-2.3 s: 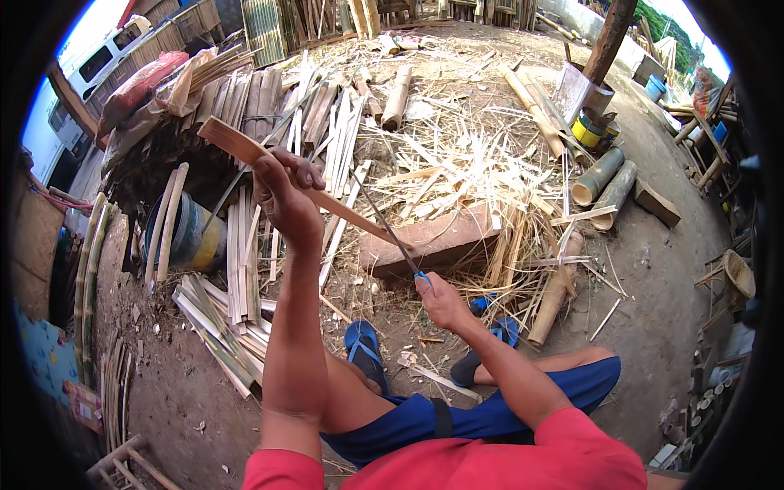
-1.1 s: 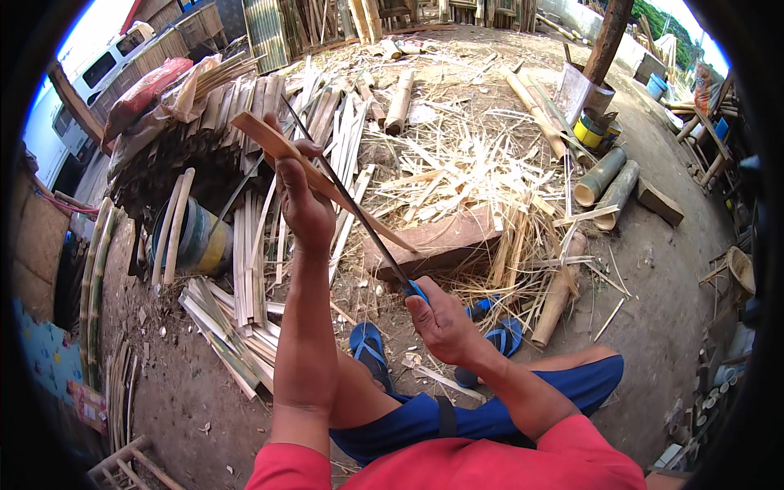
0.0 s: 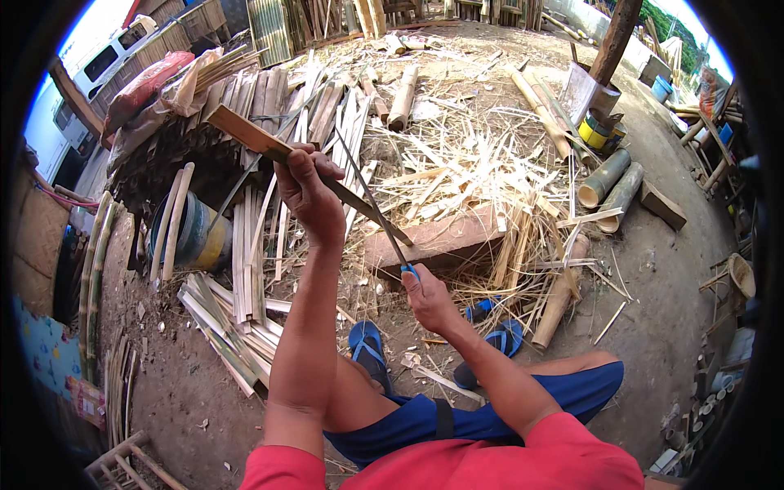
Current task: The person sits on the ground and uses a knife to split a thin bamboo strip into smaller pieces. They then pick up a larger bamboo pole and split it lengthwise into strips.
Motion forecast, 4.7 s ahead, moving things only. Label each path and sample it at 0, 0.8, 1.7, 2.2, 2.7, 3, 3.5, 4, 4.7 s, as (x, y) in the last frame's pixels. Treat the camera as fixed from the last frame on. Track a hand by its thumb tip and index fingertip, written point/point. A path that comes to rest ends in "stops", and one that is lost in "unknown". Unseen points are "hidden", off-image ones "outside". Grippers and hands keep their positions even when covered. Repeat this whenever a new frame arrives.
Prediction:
long knife with blue handle: (381, 220) (378, 229) (405, 263) (401, 269) (403, 269) (403, 269) (406, 275) (437, 266) (439, 246)
thin flat bamboo strip: (328, 184) (323, 186) (331, 146) (331, 166) (331, 166) (331, 166) (331, 166) hidden hidden
pale split bamboo strip: (355, 206) (355, 206) (355, 206) (355, 206) (355, 206) (343, 226) (318, 212) (284, 149) (358, 167)
left hand: (291, 154)/(311, 154) (290, 164)/(320, 171) (346, 253)/(346, 256) (326, 223)/(308, 219) (333, 289)/(326, 281) (337, 296)/(327, 286) (301, 268)/(290, 269) (291, 143)/(282, 144) (363, 117)/(352, 111)
right hand: (410, 278)/(414, 287) (410, 287)/(419, 294) (424, 295)/(428, 309) (417, 299)/(421, 312) (418, 303)/(421, 315) (416, 304)/(420, 315) (425, 309)/(429, 324) (446, 303)/(448, 312) (455, 301)/(460, 285)

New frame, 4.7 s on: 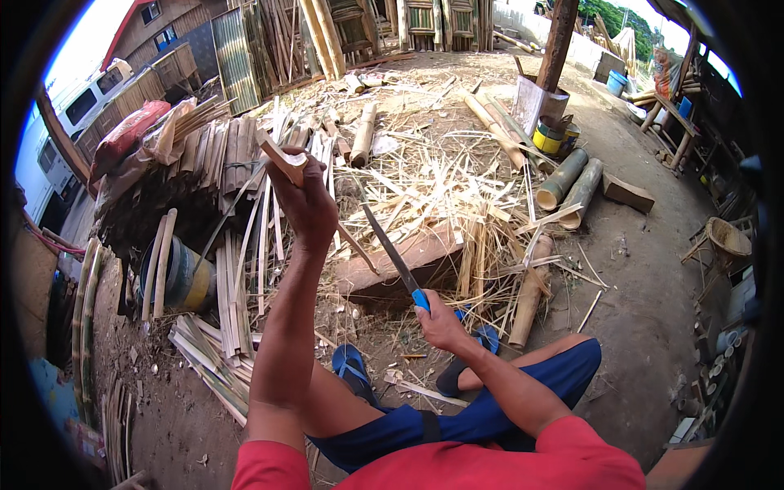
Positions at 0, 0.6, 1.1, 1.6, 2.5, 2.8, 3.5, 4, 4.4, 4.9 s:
long knife with blue handle: (397, 261) (346, 180) (366, 259) (353, 242) (370, 264) (364, 256) (386, 271) (425, 250) (350, 251) (374, 267)
pale split bamboo strip: (316, 198) (320, 205) (315, 206) (298, 201) (293, 187) (281, 190) (280, 219) (304, 220) (294, 230) (285, 233)
left hand: (308, 155)/(300, 152) (322, 180)/(308, 171) (317, 186)/(303, 173) (294, 175)/(282, 164) (293, 175)/(290, 172) (283, 180)/(278, 178) (276, 191)/(270, 187) (265, 179)/(278, 170) (256, 210)/(286, 206) (239, 213)/(269, 211)
right hand: (418, 308)/(421, 294) (384, 274)/(391, 255) (384, 285)/(393, 272) (376, 275)/(385, 265) (384, 282)/(393, 278) (381, 281)/(390, 274) (407, 306)/(416, 304) (443, 297)/(448, 294) (379, 290)/(384, 308) (392, 300)/(400, 312)

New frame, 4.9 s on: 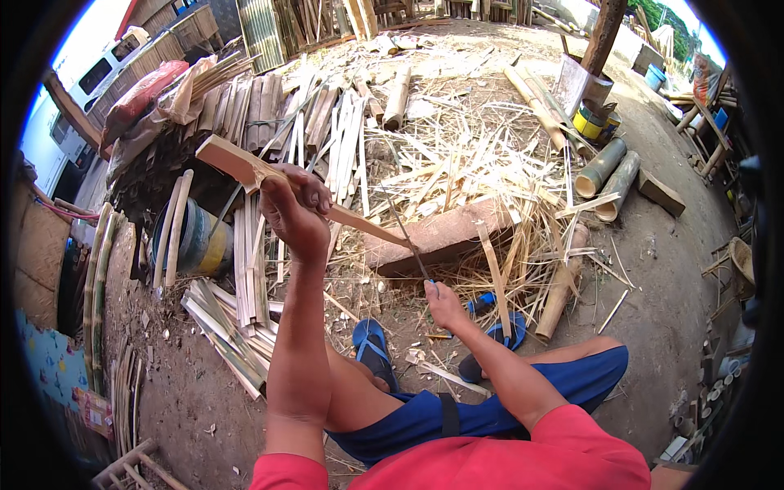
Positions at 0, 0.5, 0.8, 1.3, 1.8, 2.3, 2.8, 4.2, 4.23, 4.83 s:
long knife with blue handle: (409, 243) (407, 243) (370, 220) (428, 270) (385, 227) (368, 214) (402, 249) (393, 183) (388, 175) (404, 231)
pale split bamboo strip: (316, 203) (313, 200) (315, 199) (302, 218) (319, 193) (318, 190) (313, 193) (337, 189) (336, 190) (345, 185)
left hand: (262, 183)/(300, 180) (254, 175)/(292, 179) (262, 169)/(293, 172) (234, 191)/(260, 175) (292, 171)/(311, 175) (291, 159)/(298, 164) (278, 157)/(283, 164) (343, 158)/(327, 150) (343, 162)/(328, 155) (352, 161)/(340, 160)
right hand: (427, 281)/(432, 293) (423, 281)/(427, 290) (409, 282)/(413, 291) (440, 302)/(447, 311) (410, 282)/(415, 293) (391, 264)/(398, 283) (420, 280)/(427, 291) (433, 281)/(437, 260) (429, 278)/(435, 256) (416, 263)/(425, 252)

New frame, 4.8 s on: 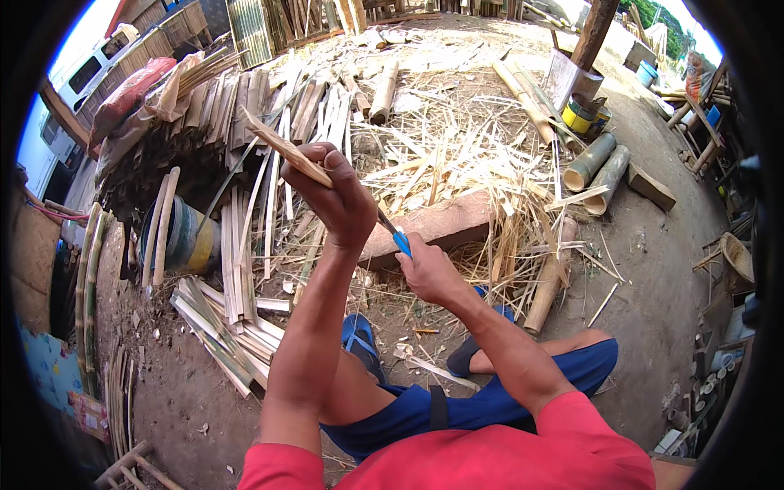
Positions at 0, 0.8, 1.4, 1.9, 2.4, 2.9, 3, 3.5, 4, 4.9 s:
long knife with blue handle: (388, 225) (364, 172) (371, 123) (414, 248) (380, 229) (393, 231) (413, 245) (414, 243) (384, 235) (381, 217)
pale split bamboo strip: (325, 179) (311, 172) (316, 168) (305, 176) (311, 190) (308, 188) (315, 188) (303, 188) (294, 186) (308, 161)
left hand: (332, 155)/(320, 154) (316, 143)/(303, 141) (324, 140)/(313, 140) (282, 144)/(281, 133) (254, 158)/(278, 155) (252, 161)/(292, 160) (255, 161)/(295, 162) (245, 156)/(283, 161) (227, 170)/(264, 144) (274, 147)/(296, 132)
right hand: (400, 257)/(410, 246) (397, 238)/(403, 230) (398, 216)/(403, 217) (425, 281)/(432, 278) (407, 279)/(414, 288) (410, 276)/(416, 289) (419, 266)/(426, 283) (422, 269)/(430, 286) (398, 269)/(408, 278) (413, 275)/(416, 289)

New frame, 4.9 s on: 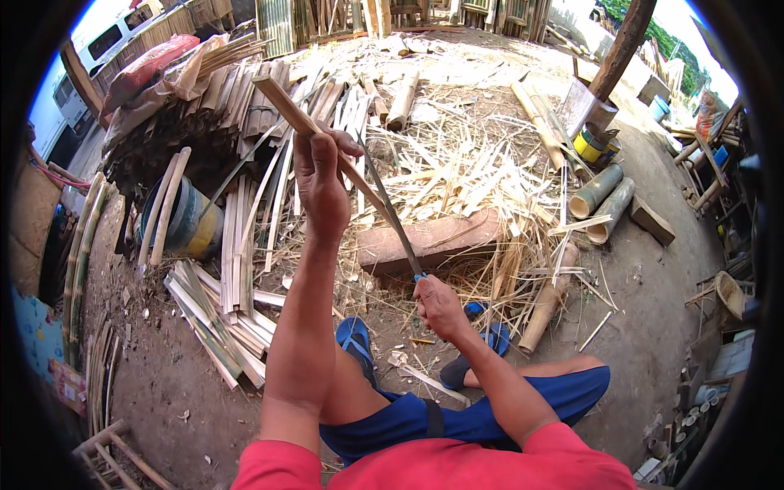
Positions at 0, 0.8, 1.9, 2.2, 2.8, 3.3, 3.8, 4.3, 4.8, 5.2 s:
long knife with blue handle: (396, 224) (408, 244) (404, 257) (396, 264) (401, 265) (397, 263) (400, 265) (441, 266) (415, 149) (402, 137)
pale split bamboo strip: (339, 159) (346, 169) (313, 191) (326, 207) (329, 157) (329, 157) hidden hidden hidden hidden
greenish split bamboo strip: (335, 211) (335, 211) (335, 211) (335, 211) (282, 192) (284, 200) (236, 173) (359, 169) (362, 176) (361, 164)
left hand: (314, 140)/(335, 128) (334, 133)/(339, 137) (325, 252)/(318, 252) (330, 265)/(323, 266) (314, 253)/(313, 248) (307, 277)/(299, 275) (288, 264)/(279, 270) (321, 88)/(299, 73) (362, 118)/(351, 124) (379, 121)/(361, 132)
right hand: (422, 284)/(422, 298) (411, 274)/(414, 291) (418, 287)/(424, 304) (409, 294)/(414, 311) (410, 301)/(416, 311) (405, 297)/(414, 305) (414, 309)/(422, 309) (449, 314)/(452, 310) (446, 276)/(452, 253) (429, 263)/(439, 245)

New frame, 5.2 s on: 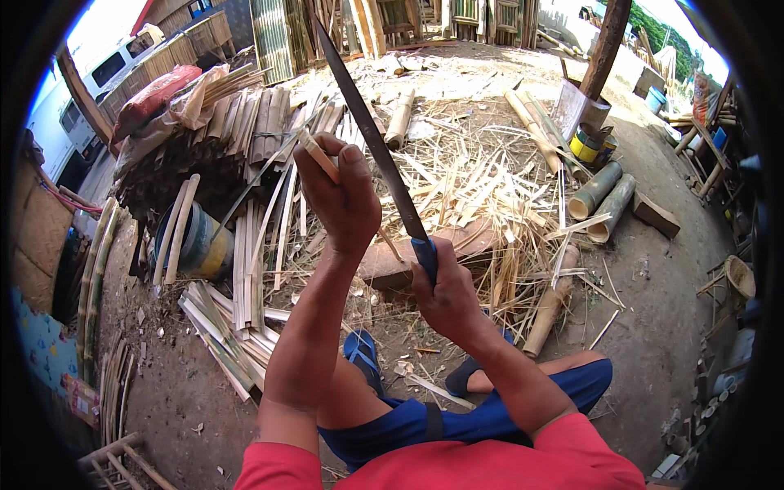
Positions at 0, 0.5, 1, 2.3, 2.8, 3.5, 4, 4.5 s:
long knife with blue handle: (381, 157) (398, 243) (388, 242) (450, 258) (374, 231) (394, 249) (376, 241) (376, 234)
greenish split bamboo strip: (343, 184) (339, 167) (315, 177) (324, 188) (326, 203) (314, 202) (313, 204) (306, 206)
left hand: (348, 146)/(336, 157) (353, 142)/(342, 147) (333, 153)/(329, 154) (293, 155)/(304, 141) (283, 180)/(321, 183) (267, 179)/(311, 187) (265, 180)/(297, 190) (287, 184)/(305, 170)
right hand: (413, 269)/(422, 253) (414, 274)/(426, 266) (408, 277)/(417, 269) (441, 301)/(450, 298) (405, 286)/(410, 301) (410, 294)/(414, 309) (392, 292)/(401, 299) (407, 288)/(413, 301)

